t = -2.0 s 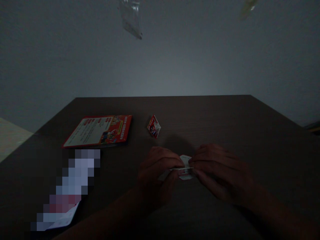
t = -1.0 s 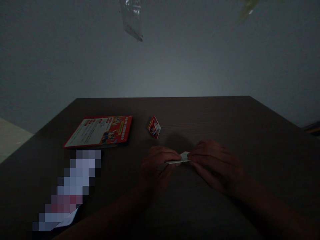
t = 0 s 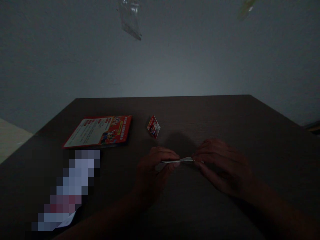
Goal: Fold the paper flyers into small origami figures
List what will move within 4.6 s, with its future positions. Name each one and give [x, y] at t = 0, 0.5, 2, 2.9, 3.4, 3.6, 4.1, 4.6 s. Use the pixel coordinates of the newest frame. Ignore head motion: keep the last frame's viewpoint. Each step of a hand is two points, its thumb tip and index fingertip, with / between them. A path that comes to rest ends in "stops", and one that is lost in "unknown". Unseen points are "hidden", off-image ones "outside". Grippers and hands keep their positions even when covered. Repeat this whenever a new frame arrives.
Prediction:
red and white folded paper flyer: [180, 161] [178, 159] [180, 159] [189, 163] [187, 164] [184, 164] [181, 163] [180, 164]
left hand: [177, 162]/[180, 161] [175, 162]/[177, 160] [171, 151]/[173, 154] [167, 162]/[174, 152] [171, 171]/[178, 166] [174, 170]/[179, 167] [178, 176]/[174, 156] [170, 160]/[171, 157]
right hand: [199, 163]/[194, 163] [201, 164]/[197, 163] [193, 151]/[193, 158] [196, 149]/[194, 152] [194, 152]/[194, 153] [191, 161]/[187, 158] [186, 169]/[181, 164] [185, 170]/[181, 166]

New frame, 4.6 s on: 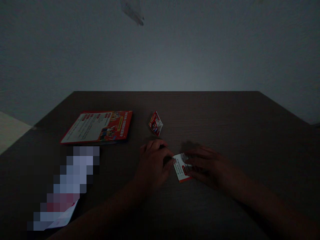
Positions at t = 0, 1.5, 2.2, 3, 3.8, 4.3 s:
red and white folded paper flyer: [184, 166] [182, 166] [186, 165] [188, 164] [184, 157] [185, 158]
left hand: [173, 160]/[173, 157] [179, 176]/[176, 156] [179, 177]/[175, 160] [181, 170]/[180, 165] [172, 157]/[172, 160] [170, 171]/[176, 164]
right hand: [189, 173]/[185, 168] [183, 182]/[176, 162] [192, 181]/[188, 153] [198, 161]/[194, 156] [188, 180]/[177, 170] [188, 181]/[178, 169]

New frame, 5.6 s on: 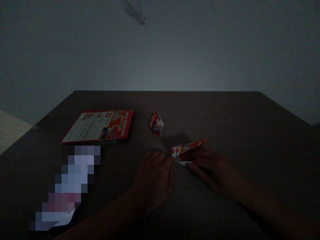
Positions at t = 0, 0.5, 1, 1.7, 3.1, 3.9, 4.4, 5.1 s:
left hand: [171, 167]/[175, 164] [181, 182]/[185, 172] [188, 188]/[187, 168] [187, 187]/[185, 168] [186, 185]/[181, 167] [183, 182]/[177, 166] stops
right hand: [192, 167]/[185, 168] [191, 161]/[194, 170] [191, 158]/[192, 166] [191, 156]/[192, 165] [190, 155]/[191, 161] stops

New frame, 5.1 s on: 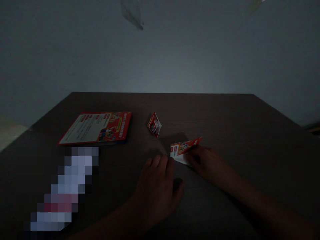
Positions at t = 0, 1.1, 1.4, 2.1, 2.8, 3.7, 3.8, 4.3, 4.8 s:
left hand: [181, 181]/[174, 166] [182, 181]/[178, 165] [182, 181]/[178, 165] [182, 181]/[181, 166] [184, 181]/[182, 166] [186, 183]/[184, 169] [186, 183]/[184, 169] [187, 181]/[187, 169] [187, 183]/[188, 172]

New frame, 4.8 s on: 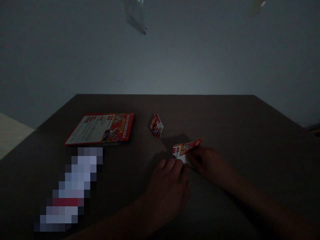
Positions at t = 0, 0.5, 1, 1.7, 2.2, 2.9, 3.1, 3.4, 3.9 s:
red and white folded paper flyer: [185, 153] [185, 153] [185, 153] [187, 155] [187, 156] [188, 155] [189, 156] [189, 157] [192, 162]
left hand: [189, 183]/[190, 172] [190, 183]/[190, 173] [190, 183]/[192, 174] [190, 183]/[193, 172] [191, 187]/[196, 172] [191, 186]/[190, 175] stops
right hand: [191, 156]/[192, 163] [191, 156]/[192, 164] [190, 156]/[192, 163] [193, 157]/[195, 165] [192, 157]/[195, 166] [201, 168]/[202, 166] [204, 171]/[205, 167] [204, 168]/[209, 165] [199, 154]/[196, 154]

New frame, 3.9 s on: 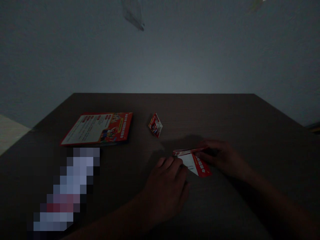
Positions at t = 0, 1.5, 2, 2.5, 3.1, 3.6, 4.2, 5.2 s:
red and white folded paper flyer: [191, 161] [188, 168] [185, 160] [184, 156] stops
left hand: [189, 183]/[189, 173] [170, 173]/[176, 169] [174, 168]/[173, 170] [173, 164]/[167, 167] [172, 164]/[168, 168] [173, 165]/[168, 167] [176, 165]/[167, 166] [176, 164]/[168, 165]
right hand: [199, 153]/[196, 153] [206, 173]/[195, 172] [200, 168]/[197, 169] [193, 159]/[189, 156] [188, 160]/[192, 153] [188, 159]/[189, 150] [187, 158]/[189, 148] [186, 163]/[189, 143]

